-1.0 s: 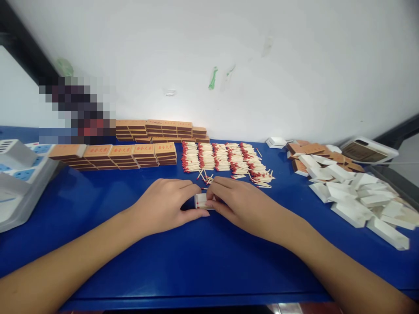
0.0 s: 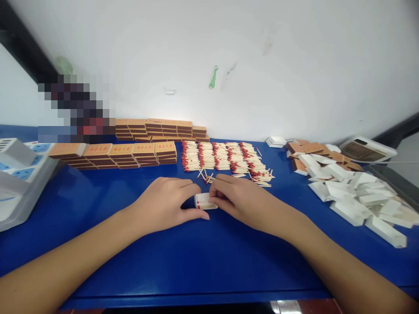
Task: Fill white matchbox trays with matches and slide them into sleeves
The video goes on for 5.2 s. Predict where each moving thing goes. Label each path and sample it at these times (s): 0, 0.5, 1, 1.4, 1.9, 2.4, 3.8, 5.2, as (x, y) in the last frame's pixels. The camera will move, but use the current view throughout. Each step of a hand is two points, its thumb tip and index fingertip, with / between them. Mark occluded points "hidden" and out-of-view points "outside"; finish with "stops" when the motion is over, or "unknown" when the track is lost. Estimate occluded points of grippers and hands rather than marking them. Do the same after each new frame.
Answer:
red-tipped match: hidden (214, 182) (219, 184) (208, 198) (208, 202) (207, 203) hidden hidden
right hand: (213, 198)/(216, 202) (219, 183)/(221, 186) (229, 183)/(231, 189) (218, 197)/(221, 202) (216, 199)/(218, 201) (213, 196)/(215, 201) (221, 181)/(207, 177) (223, 179)/(224, 183)

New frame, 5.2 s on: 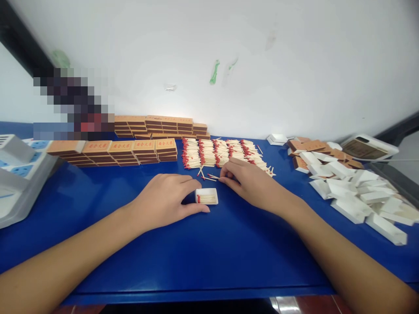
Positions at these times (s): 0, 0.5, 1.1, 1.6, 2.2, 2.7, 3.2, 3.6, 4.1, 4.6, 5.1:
red-tipped match: (215, 177) (217, 181) (206, 195) (206, 196) hidden hidden hidden hidden hidden hidden hidden
red-tipped match: (202, 174) (202, 174) (202, 174) (202, 174) (202, 174) (202, 174) (202, 174) (210, 175) (213, 179) hidden hidden
red-tipped match: (200, 171) (200, 171) (200, 171) (200, 171) (200, 171) (200, 171) (200, 171) (200, 171) (200, 171) (211, 172) (205, 193)
right hand: (224, 177)/(224, 180) (216, 183)/(216, 186) (214, 189)/(215, 193) (214, 191)/(213, 191) (212, 180)/(215, 182) (221, 176)/(223, 180) (218, 170)/(207, 172) (215, 171)/(212, 176) (217, 178)/(218, 183) (216, 175)/(217, 177) (213, 187)/(215, 191)

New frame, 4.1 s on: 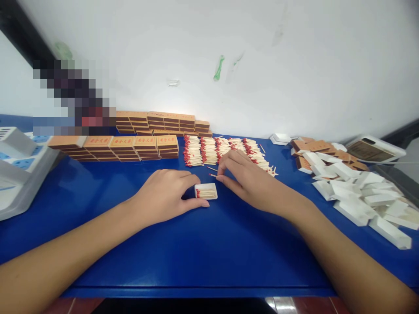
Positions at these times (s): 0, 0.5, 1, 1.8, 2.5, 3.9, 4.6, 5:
red-tipped match: (213, 169) (213, 169) (206, 190) (208, 192) hidden hidden hidden hidden
small bunch of red-tipped matches: hidden hidden hidden hidden (243, 171) (207, 199) stops
right hand: (219, 176)/(220, 181) (218, 172)/(219, 175) (215, 185)/(216, 189) (213, 193)/(216, 197) (249, 172)/(247, 175) (213, 200)/(217, 206) (209, 204)/(210, 208) (211, 190)/(211, 193)

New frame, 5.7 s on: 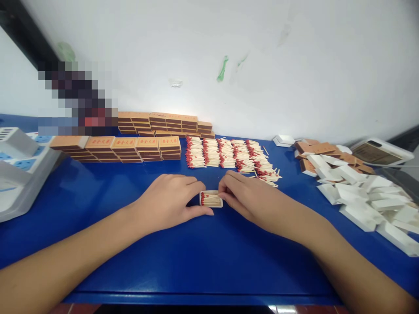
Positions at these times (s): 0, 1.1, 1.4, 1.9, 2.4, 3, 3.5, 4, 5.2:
red-tipped match: hidden (250, 179) (226, 182) hidden hidden hidden hidden hidden hidden
red-tipped match: hidden hidden hidden hidden (244, 174) (210, 193) (210, 195) hidden hidden
red-tipped match: hidden hidden hidden hidden hidden hidden hidden (202, 173) (208, 179)
right hand: (222, 193)/(224, 198) (251, 176)/(253, 181) (231, 182)/(232, 186) (241, 172)/(239, 176) (244, 174)/(245, 178) (217, 191)/(219, 195) (216, 187)/(215, 189) (204, 171)/(203, 173) (213, 188)/(217, 191)

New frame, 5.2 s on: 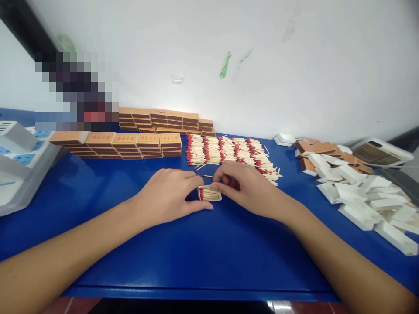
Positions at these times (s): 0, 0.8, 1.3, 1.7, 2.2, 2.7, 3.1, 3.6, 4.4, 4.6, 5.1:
red-tipped match: (208, 176) (210, 189) hidden hidden hidden hidden hidden hidden hidden hidden hidden
red-tipped match: (200, 167) (200, 167) (200, 171) (215, 180) (210, 187) (209, 188) (209, 188) (207, 190) hidden hidden hidden
red-tipped match: hidden hidden hidden hidden hidden hidden hidden hidden (213, 168) (215, 170) (209, 185)
right hand: (213, 185)/(217, 188) (213, 183)/(216, 188) (206, 170)/(208, 172) (221, 178)/(224, 183) (217, 186)/(219, 190) (215, 185)/(217, 189) (220, 189)/(223, 192) (215, 190)/(214, 192) (216, 168)/(218, 171) (218, 169)/(220, 172) (212, 186)/(212, 189)

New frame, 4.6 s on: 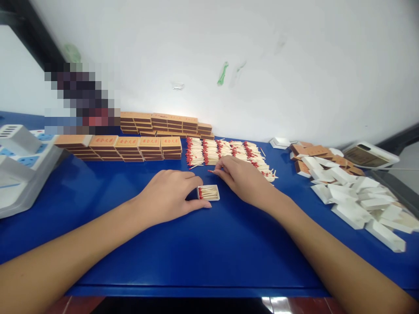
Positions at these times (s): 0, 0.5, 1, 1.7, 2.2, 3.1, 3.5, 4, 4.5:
white matchbox tray: (208, 193) (208, 192) (208, 192) (212, 202) (208, 193) stops
red-tipped match: (214, 172) (208, 186) (207, 189) hidden hidden hidden hidden hidden hidden
red-tipped match: hidden hidden hidden hidden (205, 173) (206, 174) (207, 186) (207, 190) (207, 191)
left hand: (210, 204)/(196, 190) (207, 203)/(195, 190) (208, 202)/(196, 190) (212, 213)/(199, 200) (208, 204)/(196, 192) (208, 202)/(195, 190) (207, 200)/(194, 189) (208, 203)/(196, 191) (208, 204)/(196, 190)
right hand: (217, 171)/(219, 175) (211, 188)/(211, 191) (212, 185)/(211, 188) (203, 172)/(197, 169) (211, 174)/(214, 178) (210, 173)/(213, 177) (215, 184)/(217, 189) (213, 187)/(219, 190) (212, 189)/(215, 194)

